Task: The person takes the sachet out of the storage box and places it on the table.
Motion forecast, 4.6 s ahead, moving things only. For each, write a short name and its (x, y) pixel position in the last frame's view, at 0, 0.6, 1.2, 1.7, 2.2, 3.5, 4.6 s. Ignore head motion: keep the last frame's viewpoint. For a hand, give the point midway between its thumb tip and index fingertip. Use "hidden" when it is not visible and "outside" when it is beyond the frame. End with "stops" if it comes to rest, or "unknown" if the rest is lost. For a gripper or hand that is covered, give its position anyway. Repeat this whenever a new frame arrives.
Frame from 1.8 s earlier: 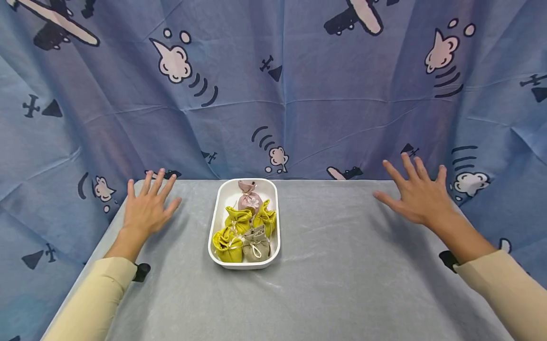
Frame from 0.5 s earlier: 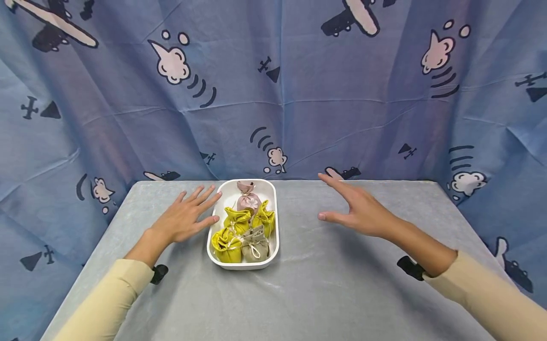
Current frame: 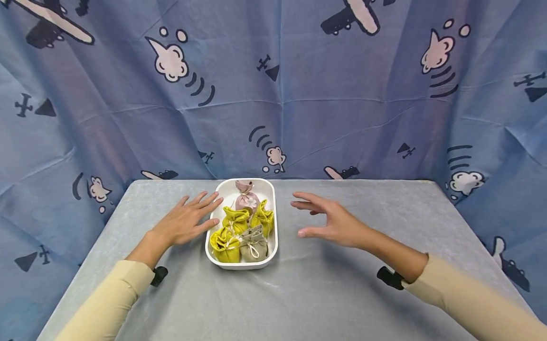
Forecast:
gray-green drawstring sachet: (253, 246) (253, 246) (253, 246) (253, 246) (251, 246) (254, 245) (291, 216)
right hand: (303, 213) (279, 226) (268, 230) (257, 232) (251, 236) (256, 232) (294, 201)

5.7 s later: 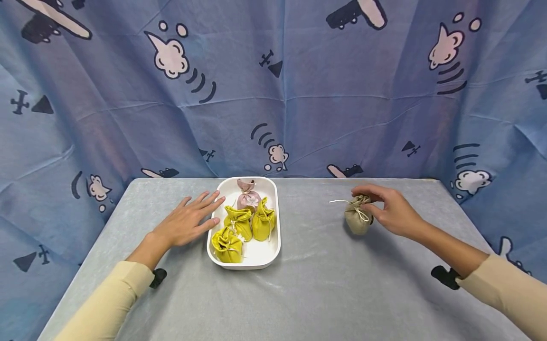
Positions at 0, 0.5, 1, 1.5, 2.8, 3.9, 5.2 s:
right hand: (364, 200) (373, 203) (371, 202) (346, 197) (255, 226) (232, 242) (229, 240)

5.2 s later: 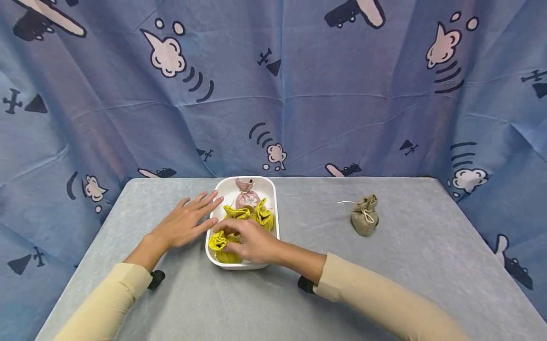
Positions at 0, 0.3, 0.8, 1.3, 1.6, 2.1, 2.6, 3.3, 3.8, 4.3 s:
yellow drawstring sachet: (225, 247) (227, 247) (229, 243) (238, 226) (253, 219) (296, 204) (318, 205) (337, 211) stops
right hand: (228, 240) (232, 238) (234, 230) (243, 211) (258, 200) (303, 189) (328, 190) (347, 197) stops

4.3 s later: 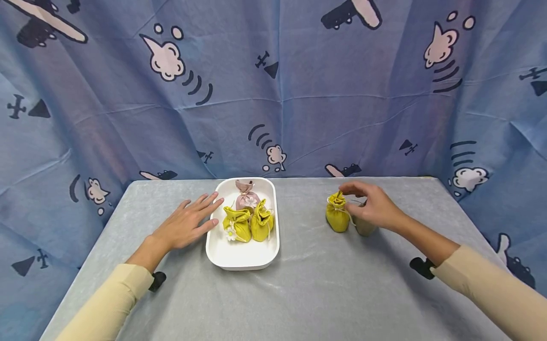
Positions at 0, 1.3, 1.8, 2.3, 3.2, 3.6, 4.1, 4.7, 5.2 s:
yellow drawstring sachet: (262, 223) (262, 223) (262, 223) (262, 223) (257, 223) (258, 224) (257, 223) (265, 209) (281, 199)
right hand: (350, 197) (276, 204) (268, 211) (264, 214) (266, 217) (267, 216) (268, 212) (278, 196) (294, 185)

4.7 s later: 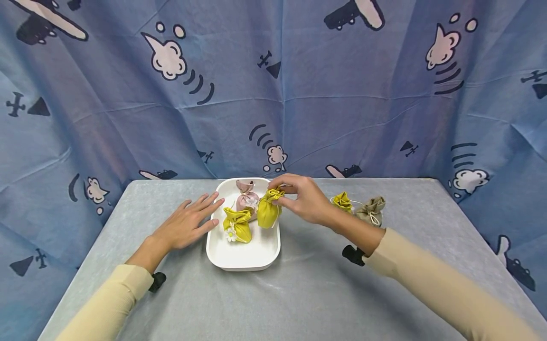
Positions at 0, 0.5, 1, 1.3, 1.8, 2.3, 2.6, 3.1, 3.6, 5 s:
yellow drawstring sachet: (269, 210) (285, 200) (301, 203) (310, 207) (317, 212) (316, 214) (313, 210) stops
right hand: (280, 196) (296, 186) (314, 188) (322, 193) (328, 199) (330, 202) (326, 200) (306, 197) (280, 201) (243, 214)

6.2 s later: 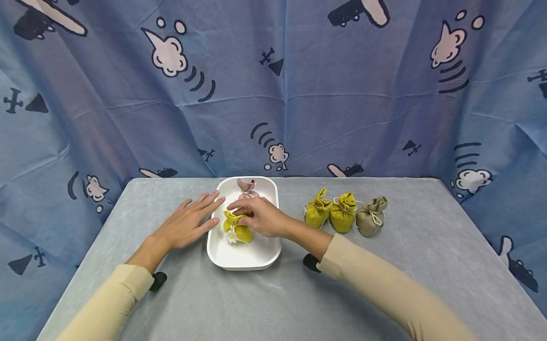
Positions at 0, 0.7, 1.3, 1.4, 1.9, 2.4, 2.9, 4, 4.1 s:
yellow sachet with white flower: (238, 227) (243, 229) (252, 218) (254, 215) (270, 202) (291, 199) (301, 200) (292, 214) (292, 214)
right hand: (242, 216) (248, 212) (256, 199) (257, 195) (275, 183) (297, 179) (307, 180) (297, 194) (296, 193)

